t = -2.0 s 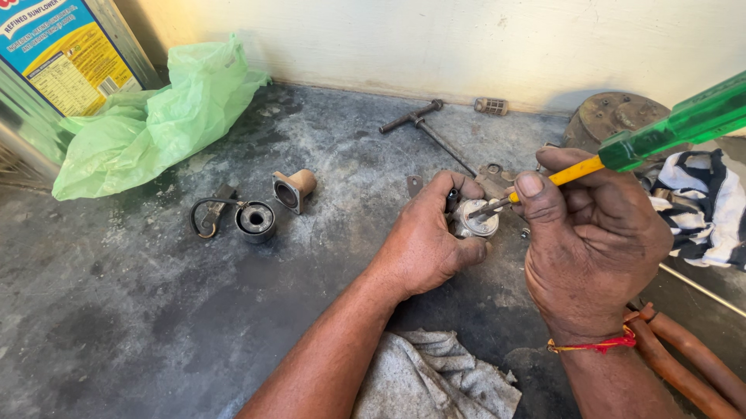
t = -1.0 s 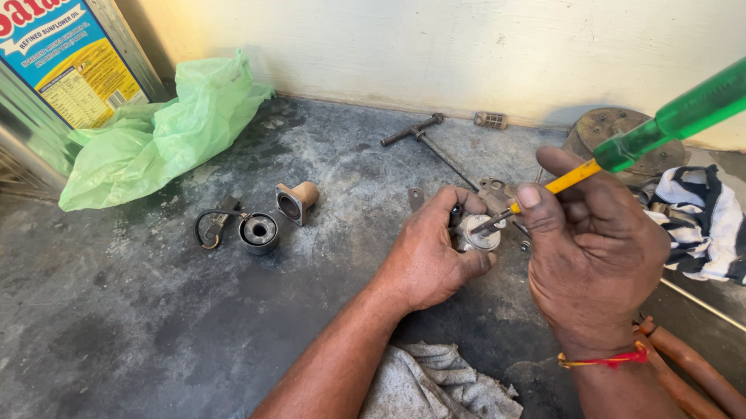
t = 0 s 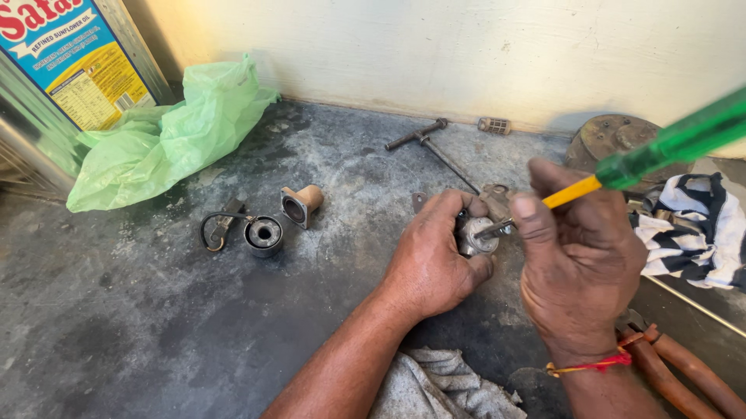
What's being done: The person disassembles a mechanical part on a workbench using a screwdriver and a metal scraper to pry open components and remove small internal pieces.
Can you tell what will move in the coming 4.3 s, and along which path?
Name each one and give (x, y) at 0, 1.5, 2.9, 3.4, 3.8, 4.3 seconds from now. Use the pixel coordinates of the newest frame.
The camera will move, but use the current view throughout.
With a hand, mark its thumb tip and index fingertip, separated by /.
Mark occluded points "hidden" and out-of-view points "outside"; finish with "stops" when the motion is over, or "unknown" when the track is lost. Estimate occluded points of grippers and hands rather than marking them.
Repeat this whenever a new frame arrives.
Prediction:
green and yellow screwdriver: (620, 172) (620, 171) (611, 195) (636, 194) (636, 190) (649, 193)
metal valve body: (474, 235) (468, 229) (473, 218) (476, 220) (473, 238) (471, 245)
round flanged metal cap with stem: (483, 235) (474, 230) (485, 246) (479, 249) (472, 266) (468, 275)
left hand: (489, 264)/(474, 213) (482, 258)/(468, 209) (455, 250)/(493, 215) (457, 253)/(485, 229) (464, 262)/(486, 250) (456, 268)/(494, 246)
right hand: (524, 196)/(542, 170) (542, 200)/(580, 146) (568, 188)/(563, 179) (591, 182)/(575, 178) (596, 178)/(588, 171) (618, 176)/(602, 171)

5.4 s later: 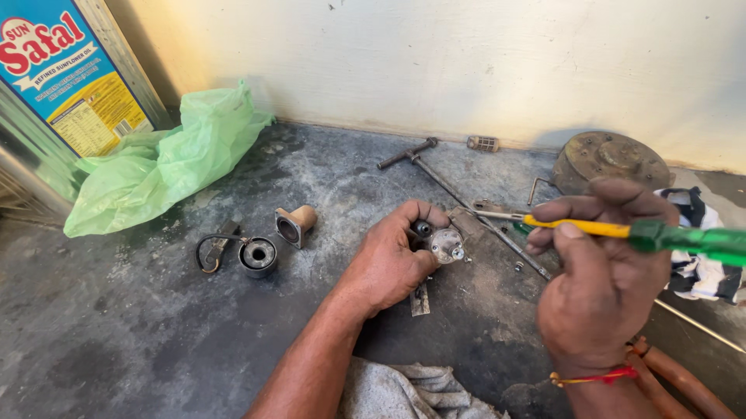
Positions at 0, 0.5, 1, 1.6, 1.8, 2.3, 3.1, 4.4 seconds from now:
green and yellow screwdriver: (639, 235) (622, 258) (605, 252) (590, 249) (585, 246) (589, 244) (580, 290) (593, 270)
left hand: (433, 261)/(440, 225) (454, 269)/(444, 226) (457, 268)/(445, 226) (459, 258)/(438, 219) (456, 257)/(442, 220) (455, 257)/(447, 215) (449, 256)/(444, 208) (452, 257)/(448, 212)
right hand: (576, 219)/(606, 187) (561, 226)/(582, 202) (541, 230)/(558, 207) (492, 230)/(508, 202) (489, 234)/(500, 194) (490, 231)/(516, 192) (470, 229)/(490, 212) (486, 212)/(497, 251)

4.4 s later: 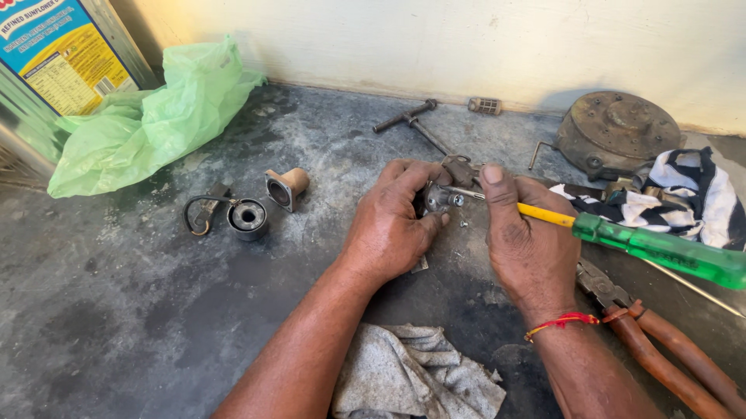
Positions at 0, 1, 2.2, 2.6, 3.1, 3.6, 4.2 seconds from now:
green and yellow screwdriver: (594, 229) (595, 204) (603, 204) (597, 215) (589, 224) (591, 211) (576, 220)
metal valve body: (437, 194) (437, 193) (434, 192) (432, 191) (427, 185) (425, 182) (421, 178)
round flanged metal cap with stem: (443, 199) (443, 198) (440, 196) (438, 195) (433, 190) (430, 186) (427, 183)
left hand: (448, 218)/(445, 171) (443, 219)/(437, 170) (441, 223)/(437, 174) (445, 219)/(434, 171) (439, 211)/(426, 169) (437, 209)/(422, 167) (432, 204)/(417, 164)
right hand: (484, 171)/(494, 212) (476, 190)/(492, 198) (496, 202)/(499, 205) (492, 202)/(496, 207) (485, 204)/(490, 208) (488, 192)/(497, 202) (473, 198)/(479, 199)

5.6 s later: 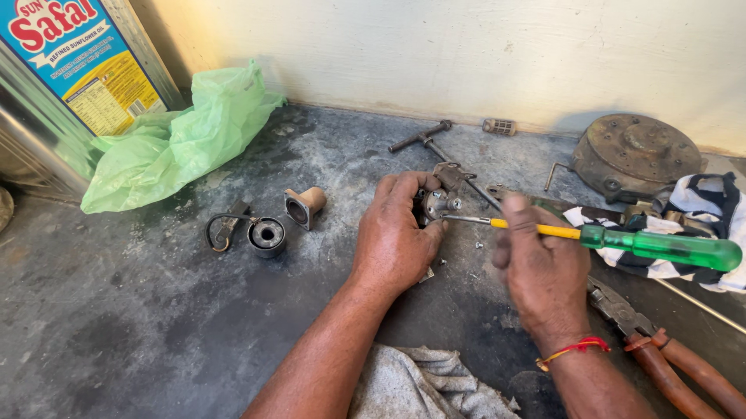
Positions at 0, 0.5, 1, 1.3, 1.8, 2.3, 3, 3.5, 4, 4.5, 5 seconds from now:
green and yellow screwdriver: (592, 236) (591, 231) (591, 234) (593, 226) (614, 233) (644, 225) (552, 194) stops
metal valve body: (435, 199) (434, 200) (435, 201) (435, 201) (434, 202) (436, 203) (434, 210) (444, 215) (439, 214) (441, 215) (448, 212)
round flanged metal cap with stem: (441, 204) (440, 205) (439, 205) (439, 206) (440, 206) (443, 207) (450, 215) (454, 219) (456, 219) (455, 221) (511, 203)
left hand: (443, 226)/(434, 185) (442, 226)/(432, 187) (442, 226)/(432, 186) (440, 227)/(431, 187) (440, 227)/(430, 187) (441, 225)/(436, 186) (442, 227)/(445, 197) (446, 236)/(458, 200) (450, 238)/(450, 190) (454, 237)/(446, 202) (457, 237)/(446, 199)
right hand: (504, 202)/(500, 231) (507, 202)/(505, 232) (502, 206)/(496, 226) (490, 219)/(496, 216) (515, 216)/(514, 231) (564, 196)/(561, 204) (498, 211)/(504, 213) (471, 212)/(472, 212) (454, 233)/(464, 212) (459, 222)/(466, 209) (535, 196)/(517, 207)

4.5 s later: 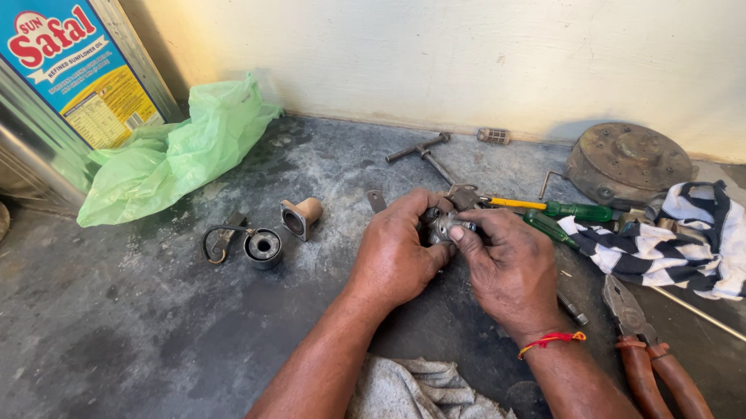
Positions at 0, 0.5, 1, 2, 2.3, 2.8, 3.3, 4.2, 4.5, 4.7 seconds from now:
metal valve body: (438, 223) (446, 220) (435, 210) (423, 200) stops
round flanged metal cap with stem: (452, 229) (508, 211) (484, 229) (492, 234) (488, 226) (486, 233) (487, 231) (499, 227) (428, 178) (439, 192)
left hand: (452, 245)/(443, 210) (455, 246)/(443, 207) (446, 236)/(431, 196) (429, 223)/(411, 180) (421, 226)/(406, 173) (404, 209)/(386, 145) (497, 252)/(485, 210) (509, 261)/(503, 210) (448, 207)/(432, 174) (447, 209)/(441, 180)
right hand: (457, 231)/(463, 217) (531, 204)/(514, 215) (511, 228)/(482, 220) (514, 232)/(492, 215) (512, 226)/(497, 209) (509, 239)/(501, 223) (512, 238)/(505, 224) (517, 227)/(501, 202) (509, 237)/(505, 228) (484, 261)/(478, 249)

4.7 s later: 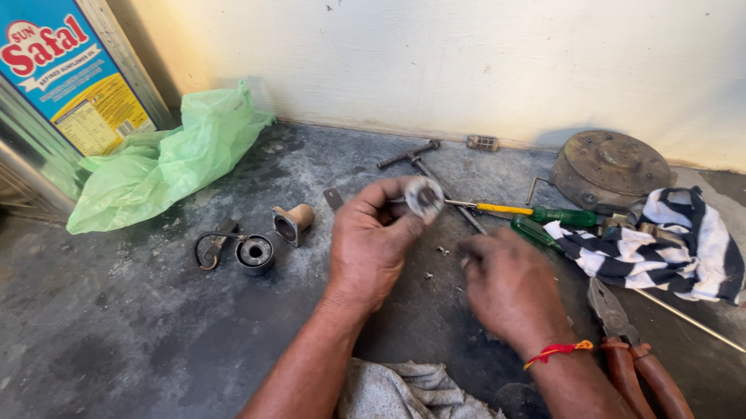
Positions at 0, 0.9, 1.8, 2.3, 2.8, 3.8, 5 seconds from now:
round flanged metal cap with stem: (424, 197) (448, 228) (459, 235) (492, 262) (497, 258) (486, 255) (498, 262)
grey rag: (410, 393) (410, 393) (492, 355) (479, 308) (468, 320) (472, 322) (468, 337)
left hand: (432, 214)/(426, 185) (453, 234)/(440, 220) (453, 246)/(453, 225) (487, 278)/(495, 256) (496, 267)/(496, 254) (464, 248)/(478, 239) (475, 254)/(484, 238)
right hand: (469, 264)/(463, 252) (444, 346)/(453, 352) (533, 294)/(519, 273) (530, 271)/(525, 236) (510, 264)/(512, 248) (510, 268)/(516, 238) (505, 263)/(504, 250)

